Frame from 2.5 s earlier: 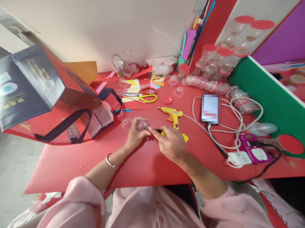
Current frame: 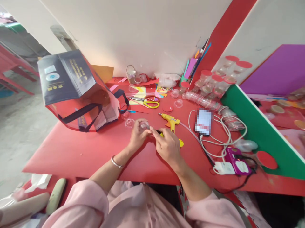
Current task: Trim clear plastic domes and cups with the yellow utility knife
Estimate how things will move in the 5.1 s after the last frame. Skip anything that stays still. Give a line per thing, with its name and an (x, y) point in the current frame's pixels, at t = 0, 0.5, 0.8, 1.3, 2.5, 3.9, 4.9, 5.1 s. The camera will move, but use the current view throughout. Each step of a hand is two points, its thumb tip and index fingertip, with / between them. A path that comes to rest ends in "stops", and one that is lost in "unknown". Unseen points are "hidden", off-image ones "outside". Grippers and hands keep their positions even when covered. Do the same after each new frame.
yellow utility knife: (166, 136) (165, 136) (165, 136) (165, 136) (165, 136) (165, 135) (167, 130) (167, 132)

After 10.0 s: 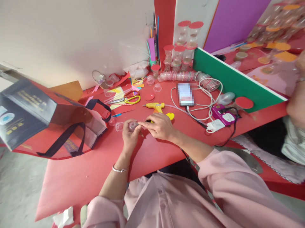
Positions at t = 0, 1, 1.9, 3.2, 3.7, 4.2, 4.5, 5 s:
small clear plastic dome cup: (133, 125) (132, 126) (127, 125) (127, 125) (131, 126) (129, 125) (128, 125) (126, 124)
yellow utility knife: (156, 120) (156, 120) (158, 124) (158, 124) (158, 124) (158, 124) (155, 124) (151, 109)
left hand: (141, 126)/(135, 123) (140, 125)/(135, 123) (135, 122)/(129, 121) (135, 122)/(127, 122) (138, 125)/(131, 123) (138, 125)/(130, 122) (137, 124)/(129, 121) (135, 125)/(125, 120)
right hand: (146, 126)/(139, 123) (145, 126)/(138, 122) (169, 92)/(180, 84) (160, 159)/(153, 156) unknown

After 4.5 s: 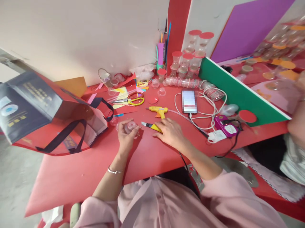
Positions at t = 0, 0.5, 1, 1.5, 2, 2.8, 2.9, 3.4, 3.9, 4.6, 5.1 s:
yellow utility knife: (157, 128) (154, 113) (153, 125) (152, 127) (158, 127) (154, 126) (154, 126) (153, 128) stops
right hand: (154, 134)/(156, 125) (154, 117)/(150, 107) (153, 128)/(141, 124) (149, 132)/(140, 126) (151, 130)/(141, 128) (152, 130)/(142, 125) (153, 130)/(142, 125) (150, 132)/(141, 127) stops

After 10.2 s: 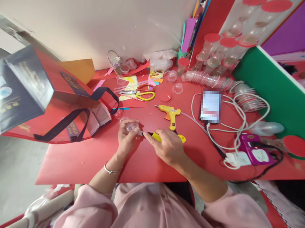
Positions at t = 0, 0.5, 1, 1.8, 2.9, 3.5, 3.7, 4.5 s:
yellow utility knife: (162, 137) (163, 129) (160, 133) stops
left hand: (139, 128)/(134, 124) (122, 119)/(133, 119) (142, 135)/(136, 117) (143, 133)/(138, 119) (142, 134)/(135, 119) stops
right hand: (155, 138)/(142, 132) (159, 134)/(151, 125) (156, 137)/(149, 129) stops

